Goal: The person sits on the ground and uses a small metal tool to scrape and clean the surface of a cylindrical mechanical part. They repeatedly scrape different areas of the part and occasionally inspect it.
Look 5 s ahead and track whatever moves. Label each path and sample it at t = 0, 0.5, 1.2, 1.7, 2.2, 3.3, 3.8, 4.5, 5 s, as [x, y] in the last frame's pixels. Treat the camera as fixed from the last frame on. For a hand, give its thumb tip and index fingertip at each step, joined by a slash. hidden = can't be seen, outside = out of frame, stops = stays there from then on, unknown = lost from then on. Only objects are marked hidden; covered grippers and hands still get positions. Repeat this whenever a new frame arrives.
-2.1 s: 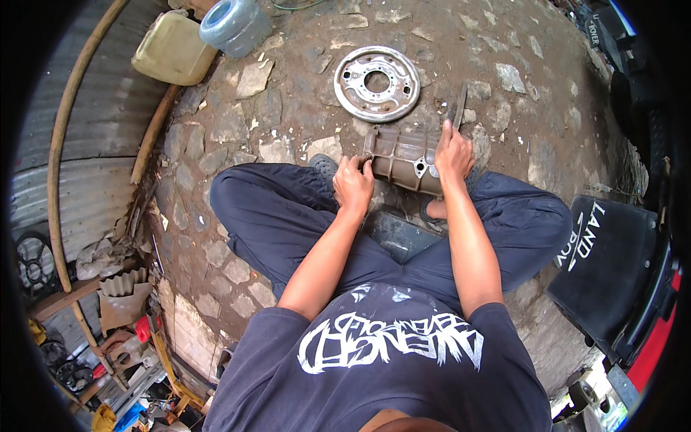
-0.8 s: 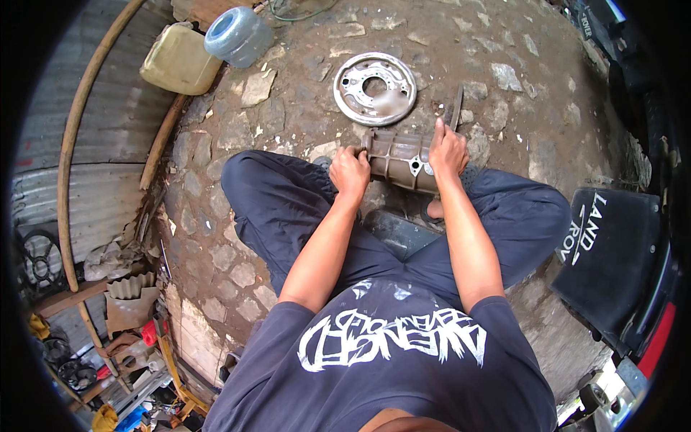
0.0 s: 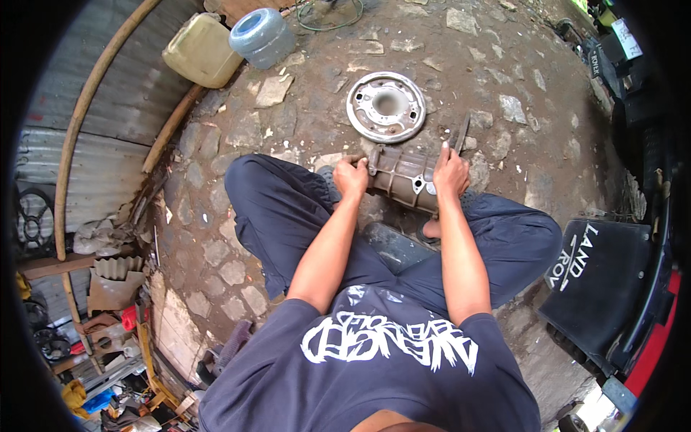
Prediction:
small brown piece of sandpaper: [362, 160] [369, 146] [397, 167] [401, 170] [400, 176] [425, 121] [422, 103] stops
left hand: [362, 158]/[358, 158] [367, 144]/[369, 140] [388, 165]/[390, 160] [392, 164]/[391, 159] [394, 169]/[391, 161] [417, 112]/[417, 106] stops
right hand: [443, 145]/[446, 152] [429, 146]/[428, 140] [400, 165]/[405, 159] [404, 168]/[407, 162] [404, 176]/[407, 171] [435, 116]/[433, 108] [425, 101]/[424, 95] [420, 102]/[424, 92] [422, 108]/[424, 100]

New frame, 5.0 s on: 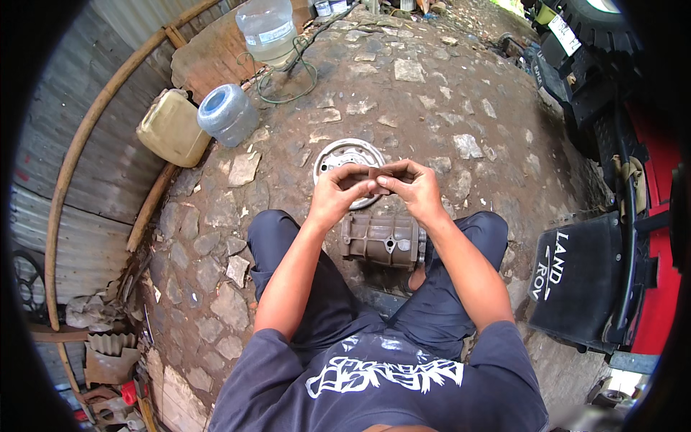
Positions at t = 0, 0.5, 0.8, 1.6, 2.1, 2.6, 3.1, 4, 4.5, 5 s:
small brown piece of sandpaper: [379, 176] [377, 181] [374, 183] [371, 198] [331, 199] [359, 229] stops
left hand: [374, 185]/[374, 177] [369, 186]/[373, 176] [369, 187]/[370, 176] [361, 200]/[365, 184] [328, 196]/[330, 195] [353, 223]/[358, 229] stops
right hand: [381, 182]/[381, 173] [385, 193]/[380, 183] [387, 192]/[381, 181] [377, 191]/[374, 184] [367, 238]/[371, 227] [358, 236]/[354, 224] stops

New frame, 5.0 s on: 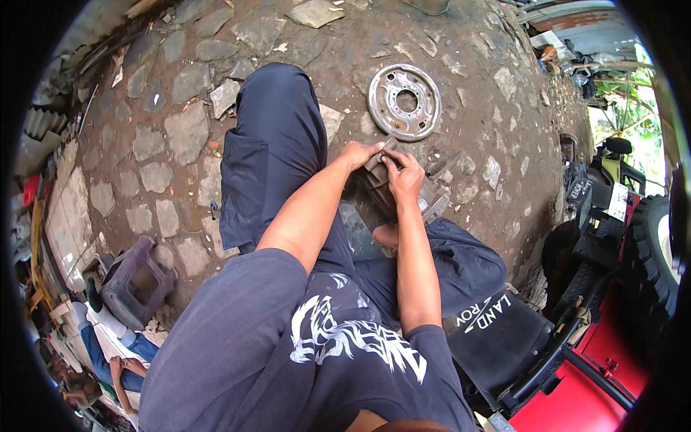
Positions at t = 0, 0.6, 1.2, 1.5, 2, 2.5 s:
small brown piece of sandpaper: [381, 151] [380, 152] [379, 151] [377, 150] [375, 152] [391, 140]
left hand: [383, 146]/[370, 153] [380, 148]/[372, 156] [383, 146]/[376, 156] [383, 145]/[375, 152] [378, 149]/[375, 156] [396, 129]/[388, 134]
right hand: [385, 158]/[387, 149] [382, 156]/[385, 145] [383, 158]/[387, 148] [380, 153]/[386, 144] [379, 152]/[386, 143] [422, 165]/[439, 161]

